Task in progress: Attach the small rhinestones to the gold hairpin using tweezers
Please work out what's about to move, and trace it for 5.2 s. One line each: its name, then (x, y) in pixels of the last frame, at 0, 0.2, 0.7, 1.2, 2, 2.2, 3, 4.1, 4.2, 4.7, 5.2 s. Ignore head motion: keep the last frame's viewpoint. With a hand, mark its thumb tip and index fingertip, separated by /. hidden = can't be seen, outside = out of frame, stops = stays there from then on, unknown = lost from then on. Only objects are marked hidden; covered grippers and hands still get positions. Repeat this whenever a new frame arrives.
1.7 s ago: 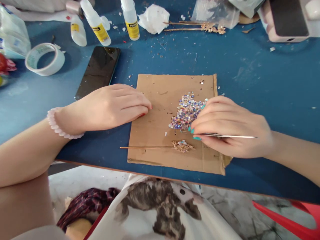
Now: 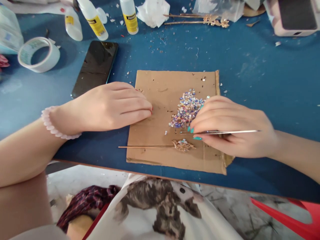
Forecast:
metal tweezers: (222, 133) (222, 132) (224, 133) (223, 127) (230, 118) (219, 120) (218, 117) (225, 127) (231, 136) (231, 147) (230, 142)
gold hairpin with ornate head: (174, 146) (174, 146) (174, 146) (174, 146) (177, 145) (176, 143) (174, 140) (172, 141) (171, 141) stops
left hand: (137, 113)/(151, 118) (138, 114)/(149, 117) (142, 120)/(151, 124) (151, 146)/(153, 146) (154, 147)/(163, 145) (153, 145)/(163, 147) (153, 141)/(162, 149) (151, 141)/(159, 149) (150, 141)/(158, 149) (148, 141)/(159, 148) (146, 145)/(157, 150)
right hand: (196, 131)/(196, 136) (196, 130)/(197, 136) (196, 131)/(196, 136) (197, 124)/(194, 129) (199, 119)/(196, 119) (191, 116)/(189, 118) (191, 115)/(187, 120) (202, 125)/(195, 128) (208, 134)/(196, 135) (204, 138)/(197, 144) (207, 135)/(199, 140)

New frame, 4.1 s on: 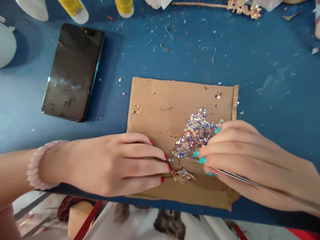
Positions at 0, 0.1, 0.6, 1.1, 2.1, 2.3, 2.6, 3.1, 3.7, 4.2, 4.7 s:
metal tweezers: (247, 181) (251, 191) (248, 200) (249, 195) (247, 194) (247, 194) (247, 195) (246, 195) (245, 194) (243, 195) (243, 192)
gold hairpin with ornate head: (174, 176) (173, 176) (173, 172) (172, 173) (171, 173) (171, 173) (172, 172) (171, 171) stops
left hand: (151, 183)/(159, 181) (149, 183)/(158, 181) (147, 182)/(158, 178) (144, 188)/(156, 183) (139, 190)/(147, 187) (138, 191)/(146, 188) (140, 187)/(147, 186) (141, 184)/(149, 185) (141, 186)/(149, 186) (138, 186)/(147, 186) (136, 190)/(148, 186)
right hand: (214, 165)/(205, 167) (219, 173)/(204, 174) (213, 175)/(204, 179) (218, 175)/(207, 176) (220, 176)/(206, 177) (219, 176)/(206, 176) (219, 177)/(205, 175) (219, 177)/(207, 179) (217, 174)/(203, 175) (213, 172)/(204, 175) (213, 170)/(205, 175)

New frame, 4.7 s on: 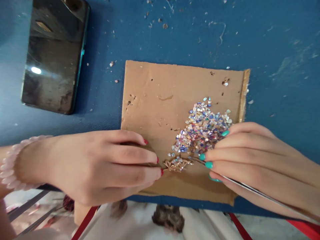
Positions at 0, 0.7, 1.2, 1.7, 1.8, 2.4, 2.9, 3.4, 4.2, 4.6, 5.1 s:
metal tweezers: (252, 190) (251, 190) (250, 189) (250, 189) (251, 189) (245, 190) (244, 189) (244, 189) (248, 190) (264, 194) (250, 169)
left hand: (132, 190)/(147, 183) (129, 195)/(144, 184) (132, 192)/(144, 183) (135, 190)/(150, 184) (136, 190)/(151, 185) (136, 189)/(155, 185) (136, 186)/(151, 183) (135, 186)/(154, 185) (130, 187)/(150, 185) (141, 189)/(157, 182) (142, 183)/(156, 180)
right hand: (218, 165)/(209, 171) (219, 167)/(209, 171) (217, 165)/(207, 170) (220, 168)/(208, 172) (219, 169)/(208, 172) (214, 169)/(205, 172) (214, 170)/(204, 171) (213, 172)/(202, 171) (219, 177)/(205, 177) (213, 172)/(208, 174) (212, 157)/(211, 166)

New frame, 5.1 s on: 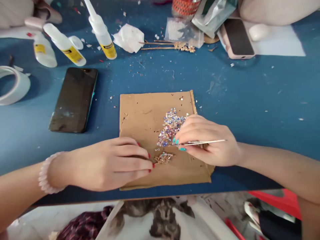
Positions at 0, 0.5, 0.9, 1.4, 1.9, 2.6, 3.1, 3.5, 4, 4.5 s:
metal tweezers: (199, 143) (209, 113) (205, 106) (204, 102) (209, 91) (209, 84) (204, 90) (198, 95) (198, 93) (202, 93)
left hand: (139, 172)/(150, 172) (132, 164)/(147, 157) (130, 151)/(145, 145) (132, 153)/(142, 147) (132, 154)/(141, 148) (131, 151)/(142, 148) (130, 152)/(140, 147) (131, 151)/(139, 149) stops
right hand: (180, 142)/(180, 147) (189, 116)/(186, 117) (190, 108)/(187, 109) (191, 105)/(187, 107) (196, 94)/(194, 95) (194, 89)/(192, 90) (193, 94)/(190, 93) (190, 94)/(187, 99) stops

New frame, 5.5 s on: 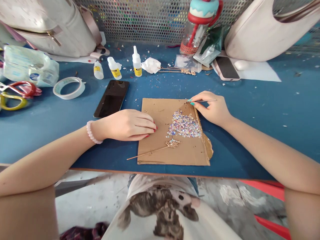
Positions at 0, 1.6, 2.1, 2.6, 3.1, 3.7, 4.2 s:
metal tweezers: (201, 101) hidden (225, 93) (202, 113) stops
left hand: (148, 134)/(154, 135) (148, 134)/(157, 133) (148, 135)/(155, 135) (149, 135)/(154, 135) (148, 136)/(153, 138) (150, 135)/(153, 138) (158, 130)/(154, 134)

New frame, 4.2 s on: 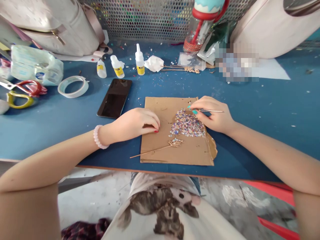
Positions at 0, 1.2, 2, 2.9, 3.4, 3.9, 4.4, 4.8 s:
metal tweezers: (206, 111) (205, 114) (206, 115) (209, 123) (204, 129) (201, 132) stops
gold hairpin with ornate head: (170, 145) (162, 141) (154, 138) (162, 139) (164, 142) stops
left hand: (161, 129)/(157, 133) (148, 135)/(144, 139) (139, 132)/(137, 137) (141, 139)/(143, 143) (142, 142)/(145, 146) (144, 142)/(146, 147) stops
right hand: (195, 111)/(187, 111) (195, 114)/(187, 115) (195, 114)/(187, 115) (194, 126)/(188, 126) (191, 132)/(186, 135) (187, 136)/(184, 138) (187, 137)/(184, 141) (187, 136)/(184, 141)

